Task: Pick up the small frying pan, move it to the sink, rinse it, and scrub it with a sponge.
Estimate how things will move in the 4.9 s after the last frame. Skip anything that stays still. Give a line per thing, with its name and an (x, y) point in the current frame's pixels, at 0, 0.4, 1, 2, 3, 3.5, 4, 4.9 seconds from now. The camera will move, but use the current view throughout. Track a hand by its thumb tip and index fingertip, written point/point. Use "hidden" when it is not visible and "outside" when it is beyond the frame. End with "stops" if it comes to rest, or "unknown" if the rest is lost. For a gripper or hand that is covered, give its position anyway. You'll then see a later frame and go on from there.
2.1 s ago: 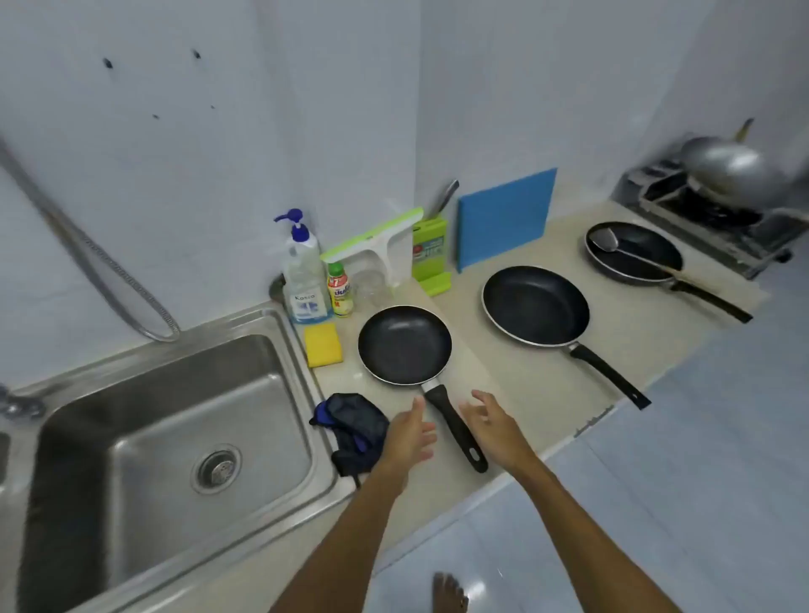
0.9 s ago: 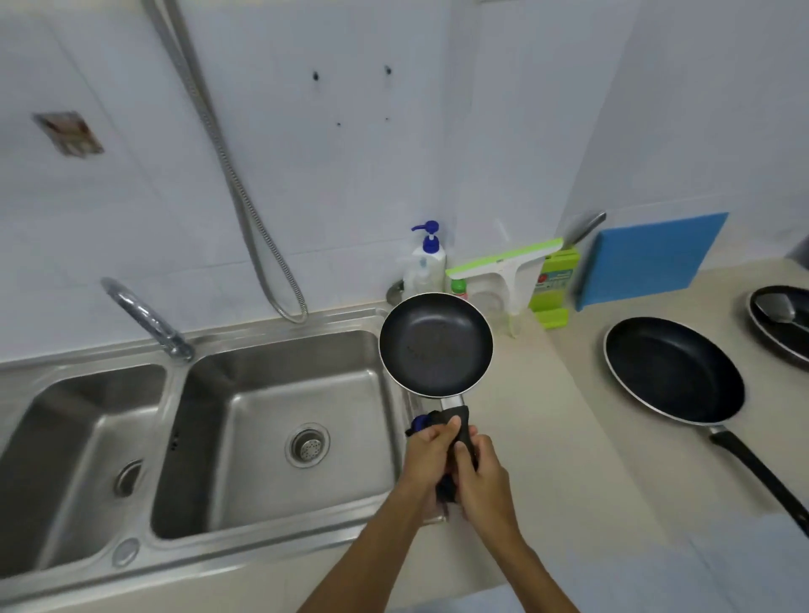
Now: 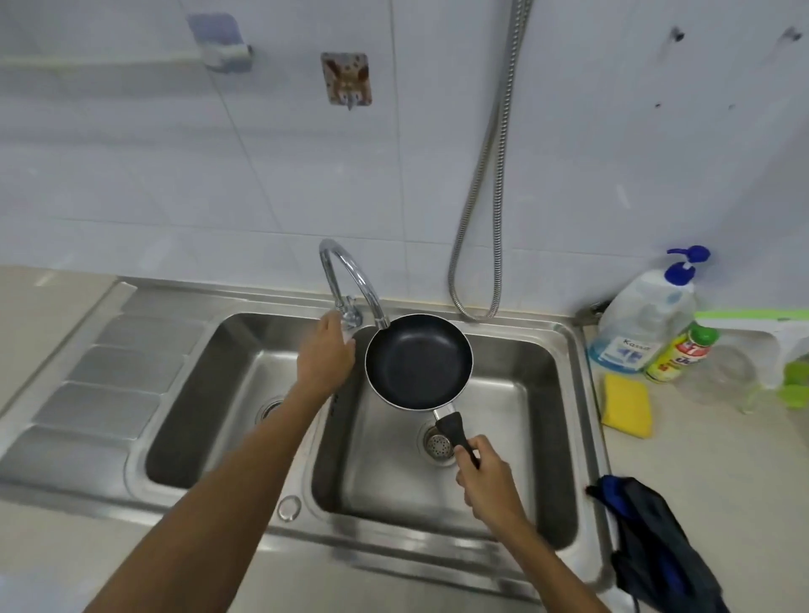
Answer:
small black frying pan: (420, 363) (405, 363) (393, 378) (412, 381) (414, 376) (426, 372) (427, 381) (415, 385)
yellow sponge: (627, 406) (627, 406) (627, 406) (627, 406) (627, 406) (627, 406) (622, 392) (428, 389)
left hand: (349, 344)/(340, 322) (347, 321)/(350, 305) (333, 368)/(337, 365) (345, 316)/(336, 304) (456, 424)/(461, 455) (469, 453)/(467, 461) (455, 448)/(440, 470) (432, 465)/(424, 477)
right hand: (458, 450)/(460, 459) (445, 447)/(445, 452) (435, 461)/(434, 466) (451, 467)/(452, 475) (452, 470)/(442, 473) (465, 469)/(458, 476) (598, 406)/(622, 394) (444, 401)/(442, 394)

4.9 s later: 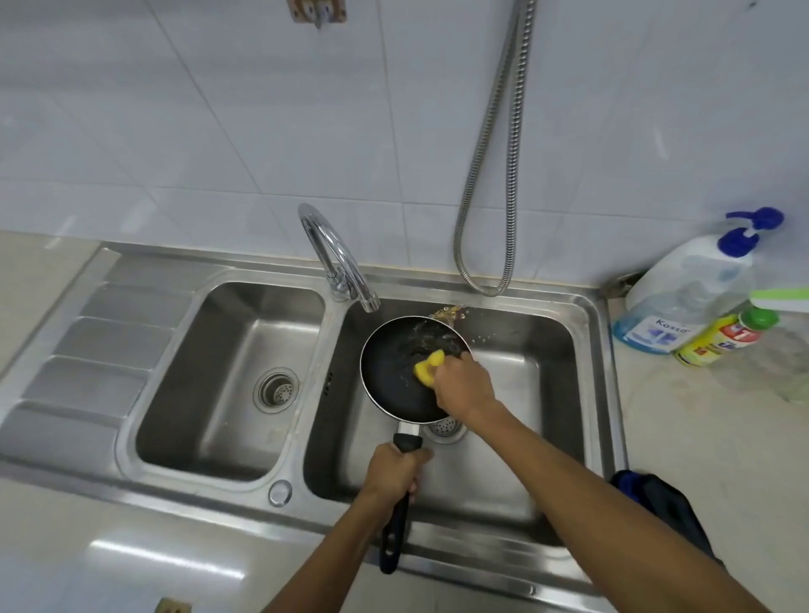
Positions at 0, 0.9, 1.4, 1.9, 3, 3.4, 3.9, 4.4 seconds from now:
small black frying pan: (412, 369) (442, 377) (442, 394) (451, 390) (444, 376) (424, 375) (419, 378) (417, 381)
yellow sponge: (429, 369) (424, 352) (410, 378) (414, 384) (423, 397) (437, 396) hidden hidden
left hand: (429, 456)/(420, 470) (434, 464)/(427, 479) (429, 480)/(424, 490) (435, 476)/(428, 486) (434, 459)/(424, 475) (418, 460)/(406, 470) stops
right hand: (446, 384)/(444, 375) (418, 367)/(427, 353) (405, 385)/(412, 377) (404, 395)/(411, 383) (412, 412)/(423, 411) (431, 413)/(446, 403) (507, 377)/(515, 403) (515, 375)/(513, 413)

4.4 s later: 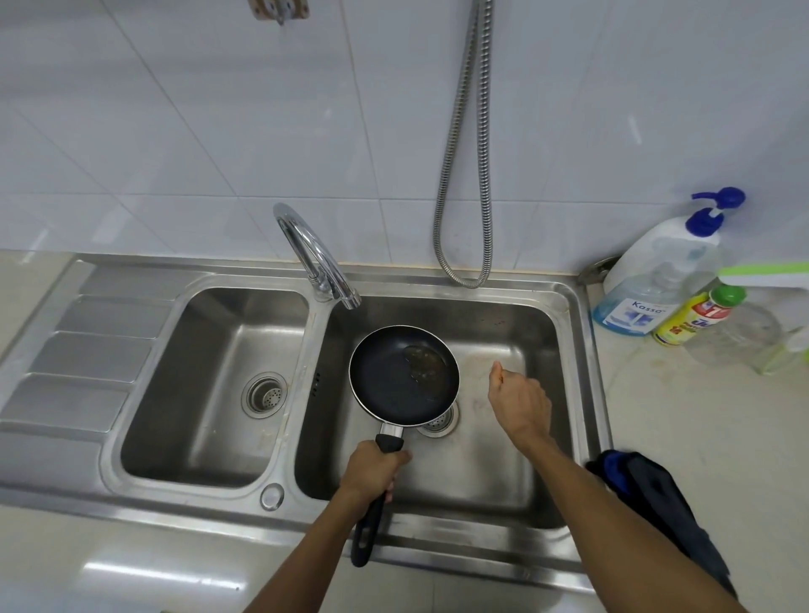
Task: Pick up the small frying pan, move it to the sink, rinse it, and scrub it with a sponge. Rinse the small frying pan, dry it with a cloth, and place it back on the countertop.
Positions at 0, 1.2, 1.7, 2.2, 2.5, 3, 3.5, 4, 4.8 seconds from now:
small black frying pan: (404, 375) (412, 372) (412, 370) (416, 372) (427, 374) (438, 366) (404, 357) (406, 361) (420, 364)
yellow sponge: hidden (609, 366) (626, 382) stops
chrome faucet lever: (322, 289) (322, 289) (322, 289) (322, 289) (322, 289) (322, 289) (321, 279) (328, 304) (325, 312)
left hand: (408, 456)/(397, 467) (430, 454)/(423, 463) (437, 408)/(450, 434) (441, 405)/(476, 439) (464, 405)/(490, 431) (346, 341)/(345, 344) (327, 308)/(324, 278) (317, 364)/(321, 319) (459, 443)/(462, 446)
right hand: (500, 364)/(500, 401) (596, 377)/(624, 349) (446, 435)/(453, 450) (454, 431)/(443, 457) (465, 441)/(470, 453) (470, 438)/(478, 453) (446, 438)/(454, 457) (444, 442)/(447, 458) (458, 455)/(456, 469)

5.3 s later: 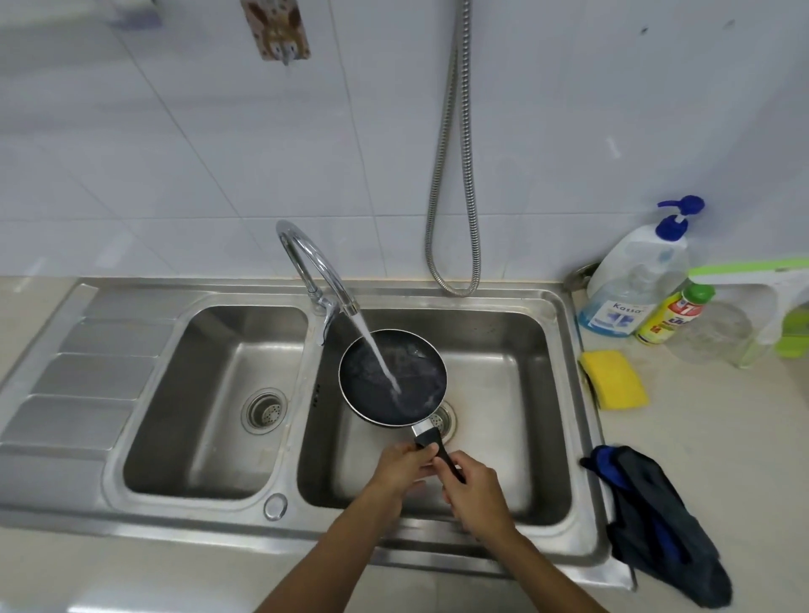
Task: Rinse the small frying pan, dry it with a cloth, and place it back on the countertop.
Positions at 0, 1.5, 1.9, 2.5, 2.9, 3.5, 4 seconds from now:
small black frying pan: (393, 378) (435, 378) (447, 351) (451, 367) (445, 362) (444, 367) (403, 387)
chrome faucet lever: (327, 322) (327, 322) (327, 322) (326, 321) (324, 310) (326, 300) (326, 300)
left hand: (437, 449)/(441, 451) (496, 444)/(496, 447) (497, 424)/(504, 431) (319, 338)/(332, 348) (318, 321)/(327, 321) (347, 370)/(346, 367) (461, 429)/(475, 457)
right hand: (436, 461)/(437, 474) (483, 467)/(488, 454) (484, 460)/(492, 441) (485, 458)/(497, 447) (484, 451)/(496, 440) (485, 458)/(497, 446) (456, 456)/(455, 463)

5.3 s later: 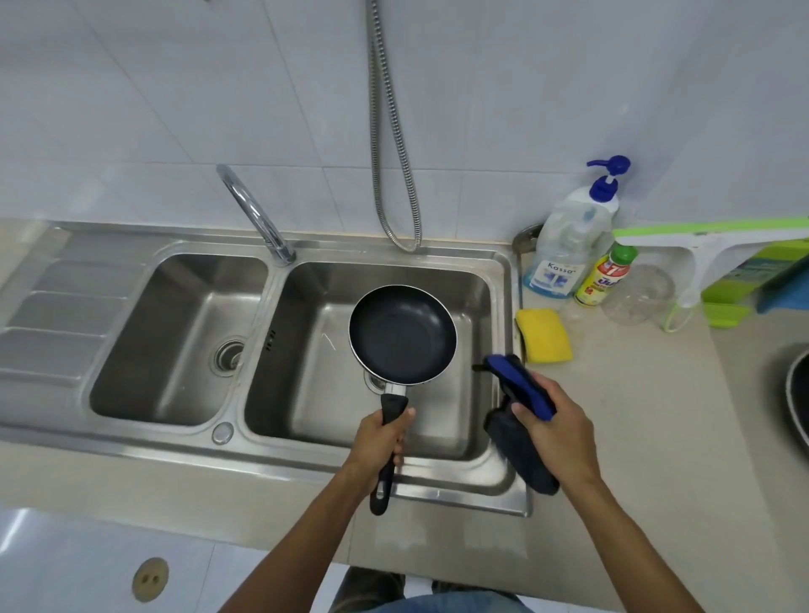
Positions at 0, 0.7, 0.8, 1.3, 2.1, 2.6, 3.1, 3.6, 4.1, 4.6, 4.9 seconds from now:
small black frying pan: (403, 335) (367, 316) (379, 325) (390, 312) (400, 304) (383, 293) (362, 296) (378, 296) (386, 279) (368, 300) (399, 279)
dark grey and blue cloth: (520, 423) (378, 330) (364, 379) (394, 315) (371, 329) (358, 320) (383, 319) (408, 268) (326, 276) (405, 300) (350, 300)
left hand: (415, 413)/(401, 427) (348, 395)/(319, 418) (357, 404)/(328, 425) (371, 385)/(343, 409) (375, 378)/(351, 398) (367, 363)/(350, 364) (368, 363)/(369, 382) (383, 383)/(365, 394) (380, 382)/(359, 395) (376, 386)/(352, 396) (388, 382)/(367, 393)
right hand: (516, 406)/(525, 374) (382, 341)/(373, 312) (350, 360)/(348, 335) (405, 323)/(400, 295) (377, 313)/(365, 296) (368, 303)/(347, 293) (401, 313)/(391, 288) (398, 230)/(390, 224) (330, 296)/(317, 276) (411, 276)/(415, 257) (345, 272)/(336, 255)

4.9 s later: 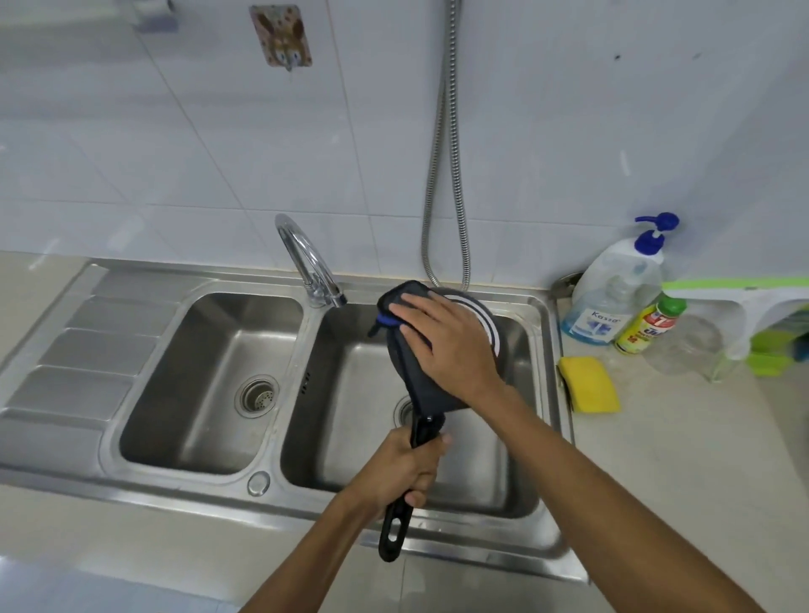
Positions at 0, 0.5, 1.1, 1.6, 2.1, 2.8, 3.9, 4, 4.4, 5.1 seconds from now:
small black frying pan: (463, 331) (418, 338) (431, 365) (443, 357) (417, 354) (429, 362) (694, 440) (731, 452) (784, 480) (756, 473)
dark grey and blue cloth: (411, 350) (446, 364) (476, 361) (415, 354) (382, 387) (609, 522) (600, 517) stops
left hand: (454, 438)/(431, 449) (434, 432)/(411, 447) (397, 440)/(392, 437) (386, 443)/(381, 434) (365, 435)/(358, 425) (406, 444)/(387, 446) (723, 575)/(688, 547) (755, 588)/(717, 557) outside/(768, 585) (795, 612)/(752, 581)
right hand: (407, 322)/(397, 304) (454, 354)/(448, 327) (489, 323)/(485, 311) (407, 374)/(403, 349) (385, 384)/(368, 363) (598, 482)/(595, 452) (751, 612)/(724, 557) outside/(754, 568) outside outside/(784, 594)

